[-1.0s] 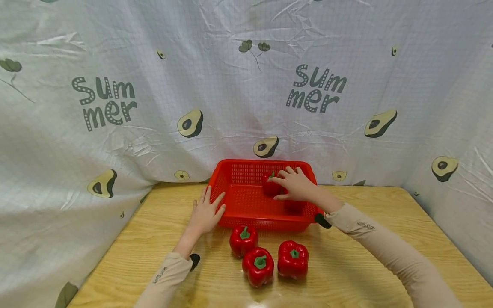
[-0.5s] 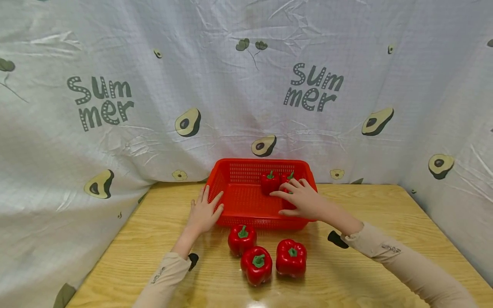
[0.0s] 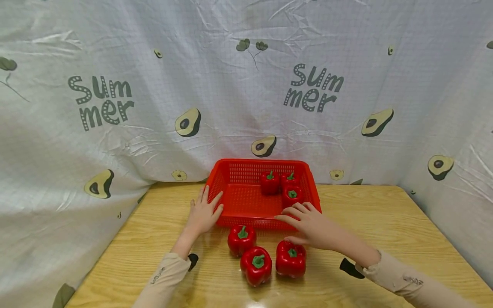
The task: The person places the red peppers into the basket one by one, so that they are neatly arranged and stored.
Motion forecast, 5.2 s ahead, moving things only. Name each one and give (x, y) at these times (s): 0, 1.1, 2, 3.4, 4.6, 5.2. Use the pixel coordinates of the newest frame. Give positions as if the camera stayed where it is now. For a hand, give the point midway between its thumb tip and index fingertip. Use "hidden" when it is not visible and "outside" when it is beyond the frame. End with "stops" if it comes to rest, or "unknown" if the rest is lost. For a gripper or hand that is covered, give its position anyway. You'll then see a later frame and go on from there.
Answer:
red bell pepper: (290, 258) (290, 259) (295, 256) (286, 188) (271, 191) (269, 196)
right hand: (276, 230) (278, 264) (282, 259) (275, 186) (262, 193) (262, 197)

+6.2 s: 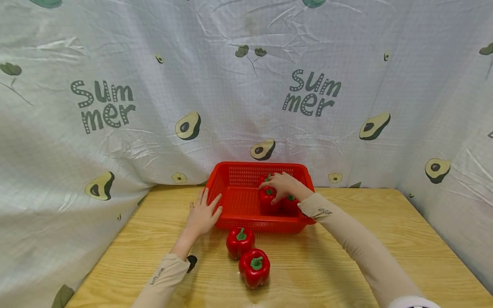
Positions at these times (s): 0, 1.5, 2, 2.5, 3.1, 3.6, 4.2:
right hand: (262, 197) (262, 197) (261, 221) (254, 248) (246, 278) stops

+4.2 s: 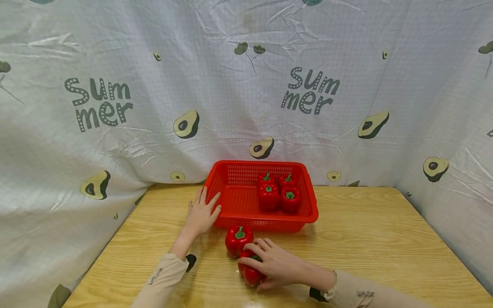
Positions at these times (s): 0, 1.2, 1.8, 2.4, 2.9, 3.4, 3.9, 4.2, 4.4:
red bell pepper: (253, 267) (259, 267) (275, 243) (287, 200) (282, 177) (272, 169) (255, 168) (250, 171) (249, 173)
right hand: (243, 277) (249, 275) (264, 248) (275, 203) (269, 179) (263, 168) (246, 166) (242, 169) (241, 171)

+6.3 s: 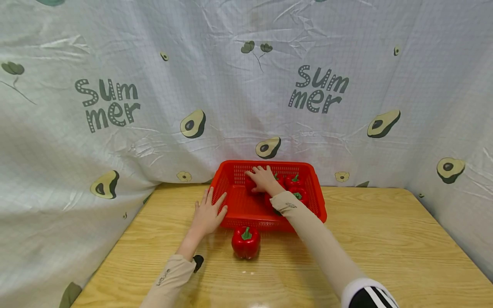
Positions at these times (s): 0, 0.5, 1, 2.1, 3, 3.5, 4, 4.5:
right hand: (245, 181) (246, 176) (249, 178) (242, 234) (235, 247) (236, 251) stops

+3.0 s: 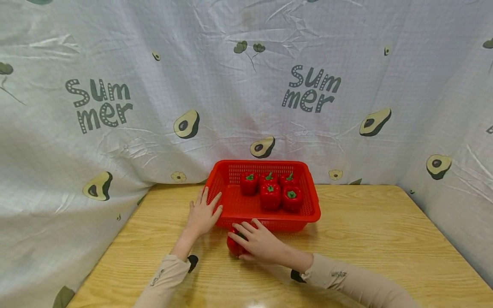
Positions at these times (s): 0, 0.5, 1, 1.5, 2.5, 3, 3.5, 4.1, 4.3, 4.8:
red bell pepper: (240, 242) (241, 244) (243, 246) (245, 247) (257, 193) (249, 180) (245, 183) (246, 189) (246, 192) (247, 196)
right hand: (230, 247) (231, 250) (231, 253) (233, 253) (246, 196) (240, 184) (235, 186) (238, 191) (237, 194) (238, 198)

